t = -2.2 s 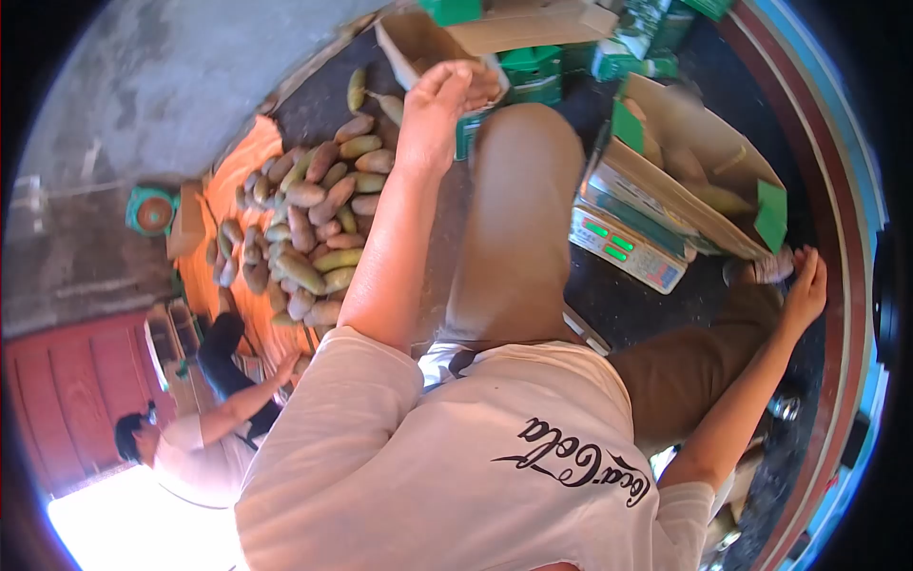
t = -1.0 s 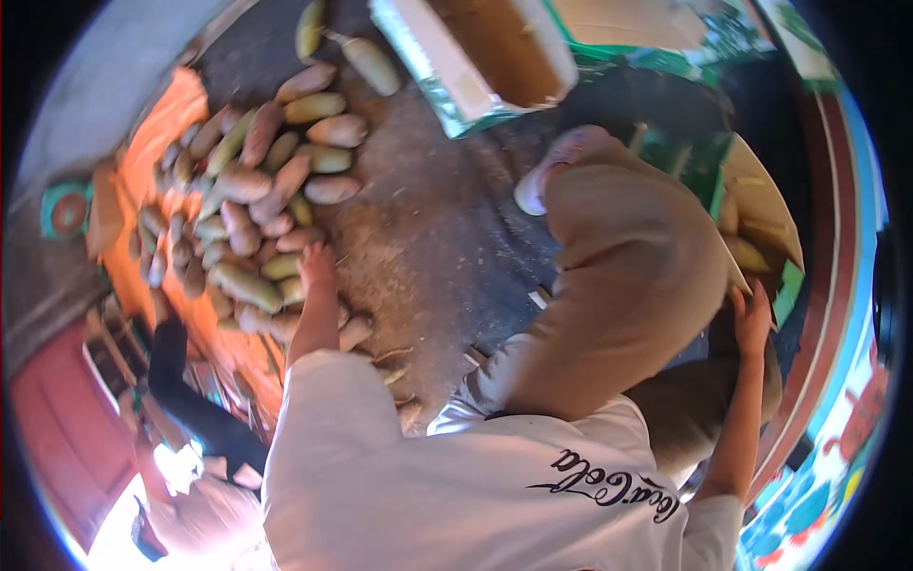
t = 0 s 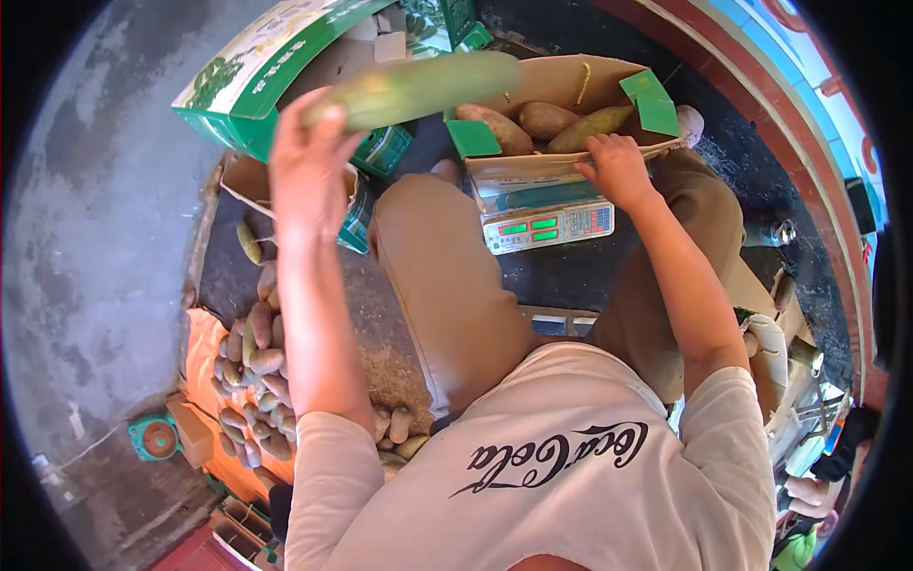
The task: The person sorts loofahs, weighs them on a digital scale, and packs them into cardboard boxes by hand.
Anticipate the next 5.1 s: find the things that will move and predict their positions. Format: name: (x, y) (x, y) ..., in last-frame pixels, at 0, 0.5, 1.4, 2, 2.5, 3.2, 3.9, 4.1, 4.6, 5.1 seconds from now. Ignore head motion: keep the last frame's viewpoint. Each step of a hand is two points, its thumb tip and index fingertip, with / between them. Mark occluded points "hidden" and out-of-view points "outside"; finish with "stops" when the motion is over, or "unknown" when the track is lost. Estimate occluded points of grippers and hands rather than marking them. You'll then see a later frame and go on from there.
long green loofah: (421, 89) (552, 136) stops
tapered yellow-green loofah: hidden hidden (343, 414) (343, 414) (343, 414) (344, 416) (379, 359) (382, 339) (356, 319) (396, 337)
left hand: (333, 106)/(330, 91) (339, 290)/(341, 284) (390, 410)/(377, 404) (409, 415)/(405, 410) (381, 413)/(366, 407) (370, 404)/(367, 398) (341, 368)/(338, 360) (349, 339)/(344, 331) (323, 322)/(320, 315) (361, 345)/(356, 335)
right hand: (580, 167)/(591, 152) (582, 168)/(588, 153) (595, 165)/(598, 146) (610, 146)/(615, 126) (595, 161)/(597, 138) (594, 163)/(596, 141) (590, 164)/(598, 143) (595, 166)/(604, 145) (618, 168)/(627, 148) (641, 187)/(651, 168)

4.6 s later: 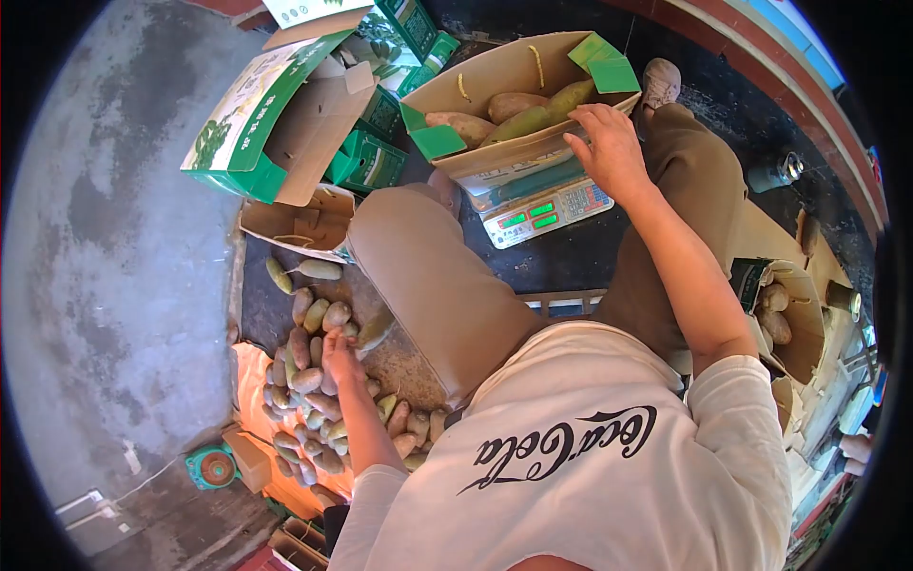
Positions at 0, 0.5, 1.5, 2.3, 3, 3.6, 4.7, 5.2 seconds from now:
green and white cardboard box with yellow handles: (516, 110) (516, 110) (516, 110) (516, 110) (516, 110) (516, 110) (529, 92) (628, 110)
tapered yellow-green loofah: (375, 328) (420, 342) (304, 258) hidden hidden (280, 265) (511, 82) (511, 82)
dark green open cardboard box: (782, 314) (782, 314) (782, 314) (782, 314) (771, 316) (788, 342) stops
left hand: (344, 334)/(340, 328) (388, 353)/(382, 344) (219, 307)/(220, 308) (363, 338)/(370, 338) (345, 346)/(351, 345) (171, 302)/(173, 300) (489, 168)/(484, 152) (549, 148)/(544, 143)
right hand: (571, 136)/(576, 114) (590, 149)/(595, 126) (613, 173)/(607, 150) (680, 197)/(678, 190) (726, 273)/(729, 266) (749, 291)/(752, 287) (544, 46)/(540, 40) (648, 86)/(646, 87)

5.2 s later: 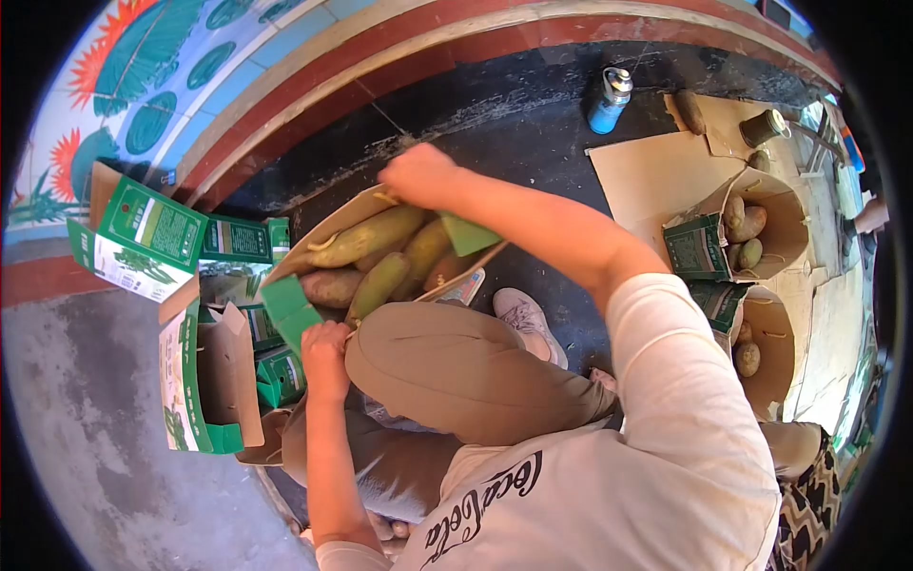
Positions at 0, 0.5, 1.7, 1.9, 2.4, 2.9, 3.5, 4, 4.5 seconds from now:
green and white cardboard box with yellow handles: (382, 257) (600, 169) (632, 241) (632, 241) (632, 241) (632, 241) (632, 241) (632, 241) hidden
green and white cardboard box with raised lid: (207, 371) (207, 371) (207, 371) (207, 371) (207, 371) (208, 377) (211, 408) (294, 281) (345, 265)
left hand: (354, 339)/(348, 338) (541, 237)/(537, 227) (255, 346)/(265, 339) (251, 360)/(260, 352) (232, 388)/(234, 383) (214, 445)/(189, 434) (152, 502)/(149, 500) (215, 406)/(216, 398) (266, 343)/(266, 334)
right hand: (399, 190)/(402, 189) (637, 120)/(638, 108) (418, 218)/(411, 207) (335, 310)/(330, 298) (289, 350)/(283, 342) (325, 354)/(305, 342) (281, 339)/(260, 324) (273, 211)/(288, 183) (350, 185)/(347, 182)

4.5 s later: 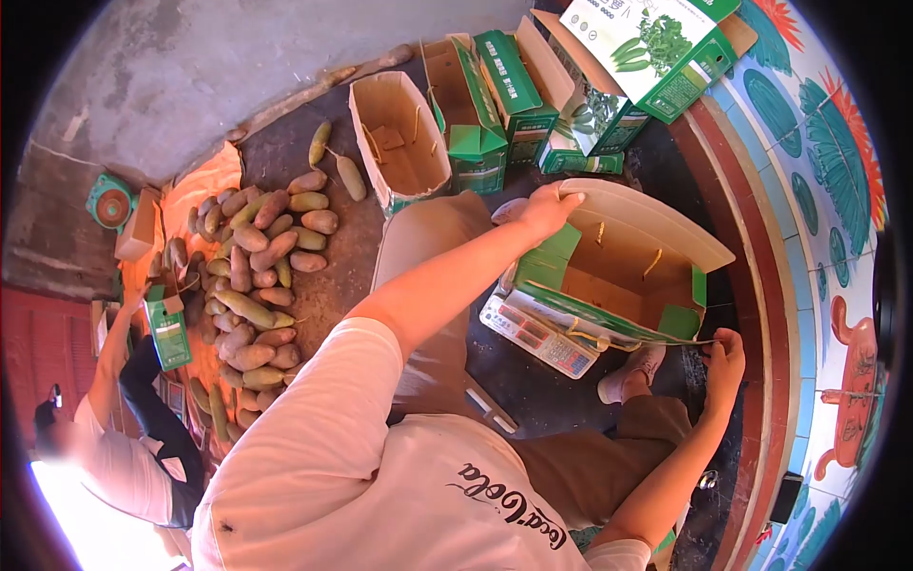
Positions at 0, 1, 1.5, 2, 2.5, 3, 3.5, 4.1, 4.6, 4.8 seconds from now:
plump brown loofah: hidden hidden hidden hidden hidden (356, 381) (386, 312) (406, 169) (584, 205) (583, 234)
left hand: (580, 198)/(579, 191) (589, 187)/(566, 144) (401, 212)/(400, 206) (364, 360)/(355, 348) (353, 369)/(330, 350) (357, 361)/(346, 355) (393, 316)/(369, 297) (414, 185)/(384, 160) (612, 231)/(596, 189) (613, 264)/(600, 212)
right hand: (717, 340)/(716, 331) (691, 332)/(692, 345) (633, 318)/(642, 313) (598, 315)/(604, 297) (590, 304)/(601, 283) (582, 301)/(598, 278) (586, 310)/(602, 283) (605, 323)/(603, 317) (603, 309)/(600, 304) (604, 315)/(601, 304)

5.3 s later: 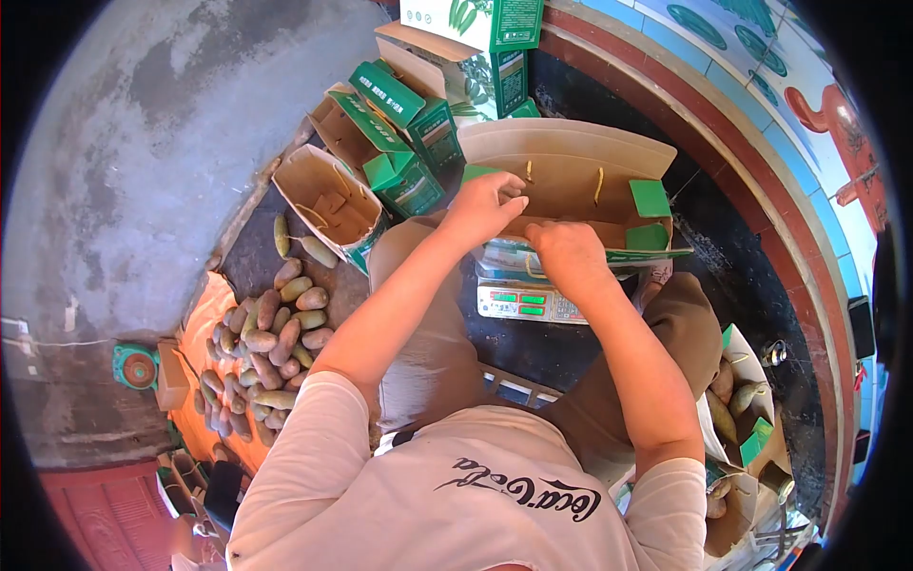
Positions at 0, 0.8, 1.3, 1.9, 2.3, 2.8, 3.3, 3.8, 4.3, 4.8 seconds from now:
plump brown loofah: (526, 205) (539, 227) (539, 227) (539, 227) (539, 227) (539, 227) (539, 227) (539, 227) (539, 227) hidden
oblong brown loofah: hidden hidden hidden hidden hidden (345, 263) (506, 183) (566, 207) (620, 234) (620, 234)
pale green loofah with thin stem: hidden hidden hidden hidden (356, 339) hidden hidden hidden (369, 277) (369, 277)
left hand: (523, 201)/(520, 187) (362, 242)/(369, 243) (446, 303)/(441, 305) (474, 253)/(466, 250) (446, 291)/(436, 283) (350, 273)/(334, 272) (519, 190)/(509, 167) (402, 192)/(403, 178) (380, 299)/(378, 297) (428, 379)/(425, 377)
right hand: (546, 245)/(542, 243) (547, 251)/(544, 248) (543, 247)/(539, 242) (543, 246)/(542, 240) (547, 250)/(544, 243) (546, 260)/(542, 252) (544, 268)/(541, 259) (547, 258)/(544, 251) (541, 246)/(539, 243) (521, 248)/(519, 250)

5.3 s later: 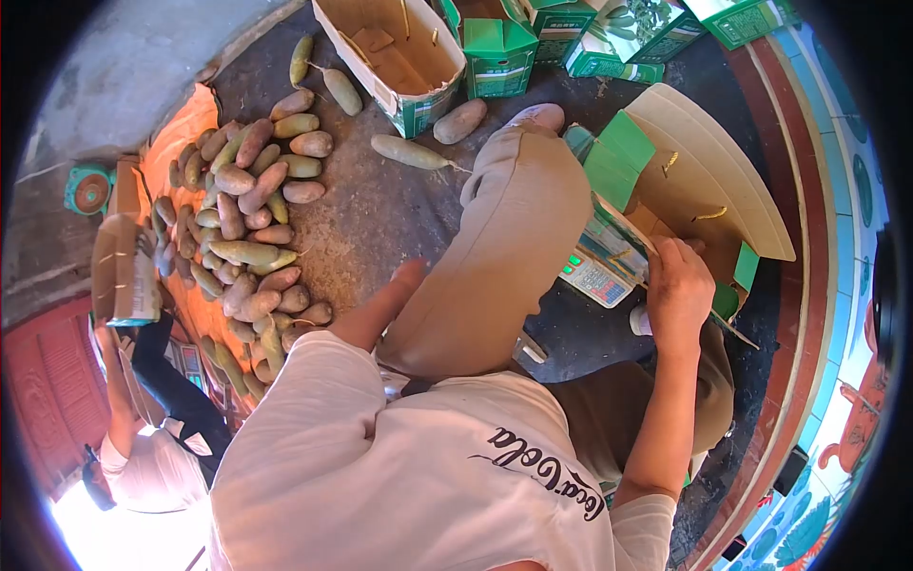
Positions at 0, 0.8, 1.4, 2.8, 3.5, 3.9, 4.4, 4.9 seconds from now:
pale green loofah with thin stem: (409, 151) (411, 146) (398, 152) (509, 92) (793, 335) hidden hidden hidden
left hand: (431, 276)/(429, 264) (454, 186)/(457, 179) (418, 192)/(415, 188) (443, 78)/(436, 111) (758, 242)/(742, 253) (706, 188)/(711, 178) (419, 225)/(416, 222) (422, 300)/(419, 291)

